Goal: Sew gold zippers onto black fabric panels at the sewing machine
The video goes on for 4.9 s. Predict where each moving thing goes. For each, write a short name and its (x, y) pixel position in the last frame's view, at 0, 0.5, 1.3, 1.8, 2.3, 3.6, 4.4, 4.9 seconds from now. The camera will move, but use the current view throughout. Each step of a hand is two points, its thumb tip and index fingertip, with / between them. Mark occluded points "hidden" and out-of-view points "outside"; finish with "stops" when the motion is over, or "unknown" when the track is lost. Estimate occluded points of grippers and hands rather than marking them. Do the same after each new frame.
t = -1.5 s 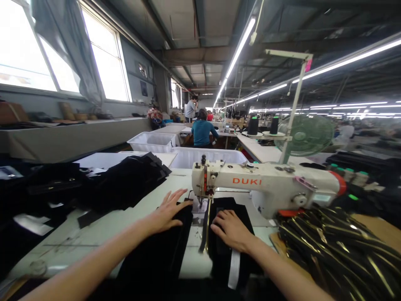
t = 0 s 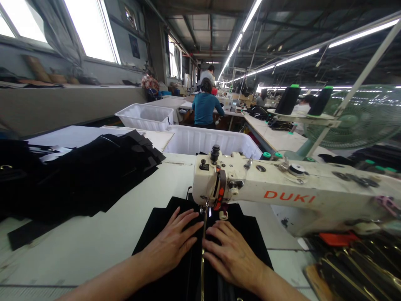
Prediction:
black fabric panel with attached gold zipper: (233, 263) (239, 274) (239, 257) (238, 254) (238, 255) (238, 247) (239, 259) (242, 262)
plain black fabric panel: (169, 258) (160, 273) (169, 251) (170, 247) (170, 246) hidden (164, 257) (163, 255)
left hand: (193, 239)/(204, 225) (196, 249)/(207, 226) (195, 269)/(209, 229) stops

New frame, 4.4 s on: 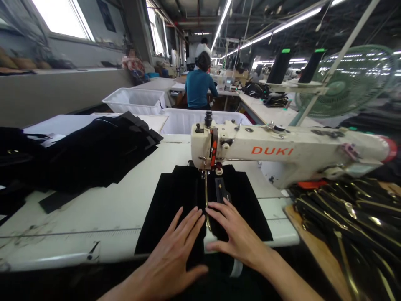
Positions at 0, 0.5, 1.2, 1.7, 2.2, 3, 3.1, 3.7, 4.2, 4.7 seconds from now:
black fabric panel with attached gold zipper: (233, 205) (235, 205) (235, 206) (235, 206) (235, 206) (232, 198) (231, 197) (229, 183) (229, 181) (229, 176)
plain black fabric panel: (174, 209) (172, 206) (168, 209) (171, 211) (173, 210) (177, 195) (176, 193) (178, 179) (177, 173) (180, 174)
left hand: (203, 254)/(207, 214) (182, 221)/(195, 212) (188, 242)/(204, 222) (186, 246)/(208, 227) (192, 252)/(209, 228) (198, 239)/(207, 212) (197, 235)/(206, 207) (192, 216)/(205, 189) (197, 201)/(207, 181) (195, 190)/(207, 183)
right hand: (207, 241)/(206, 208) (216, 219)/(208, 215) (220, 232)/(205, 218) (213, 231)/(205, 226) (210, 233)/(203, 225) (212, 211)/(204, 213) (210, 207)/(204, 209) (208, 192)/(201, 191) (211, 184)/(211, 176) (209, 173)/(210, 175)

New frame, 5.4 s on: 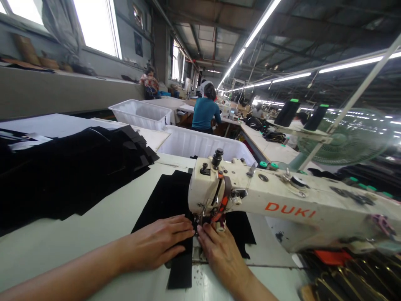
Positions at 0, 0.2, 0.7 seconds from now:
plain black fabric panel: (167, 216) (167, 212) (168, 206)
left hand: (183, 249)/(202, 234) (183, 243)/(202, 231) (187, 236)/(202, 225)

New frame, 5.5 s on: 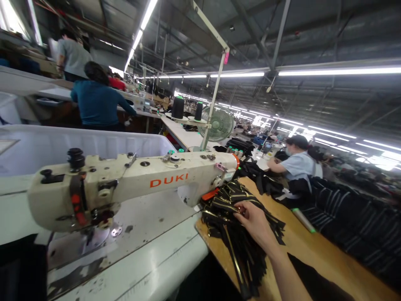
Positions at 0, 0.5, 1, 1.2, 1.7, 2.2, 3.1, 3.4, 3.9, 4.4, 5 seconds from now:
black fabric panel with white label: (21, 269) (21, 269) (21, 269) outside outside outside outside outside outside outside outside
gold zipper on black tape: (237, 209) (185, 239) (99, 289) (96, 291) (97, 285) (82, 298) (81, 292) (86, 291) (92, 277) (89, 278) outside
right hand: (237, 213)/(236, 209) outside/(120, 274) (94, 263)/(101, 251) (88, 271)/(74, 273) (95, 278)/(78, 289) (87, 288)/(73, 276) (95, 269)/(79, 263) (96, 263)/(77, 258) (97, 250)/(80, 245) (113, 245)/(85, 247) (115, 259)/(91, 256)

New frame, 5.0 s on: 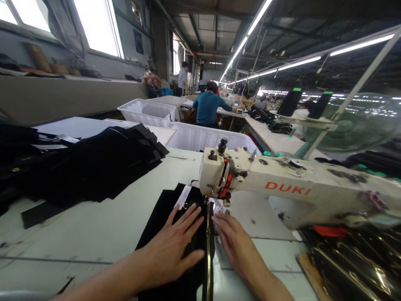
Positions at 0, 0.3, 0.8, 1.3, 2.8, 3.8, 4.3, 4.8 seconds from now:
black fabric panel with white label: (174, 237) (168, 242) (173, 238) (169, 245) (174, 218) (177, 224) stops
gold zipper on black tape: (209, 251) (209, 260) (228, 243) (212, 267) (209, 232) (209, 239) (209, 233) (208, 235)
left hand: (199, 259)/(210, 222) (178, 297)/(205, 264) (187, 253)/(199, 233) (173, 291)/(207, 271) (193, 250)/(219, 243) (204, 295)/(218, 243) stops
right hand: (226, 234)/(213, 220) outside/(204, 276) (241, 262)/(231, 259) outside/(204, 300) (224, 219)/(210, 209) (217, 207)/(216, 209) (214, 206)/(217, 207) (214, 196)/(215, 191)

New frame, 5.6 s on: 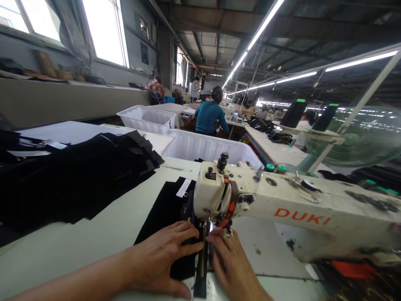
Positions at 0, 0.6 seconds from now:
black fabric panel with white label: (169, 226) (171, 215)
gold zipper on black tape: (203, 247) (204, 234)
left hand: (189, 300)/(210, 247) (190, 272)/(206, 244)

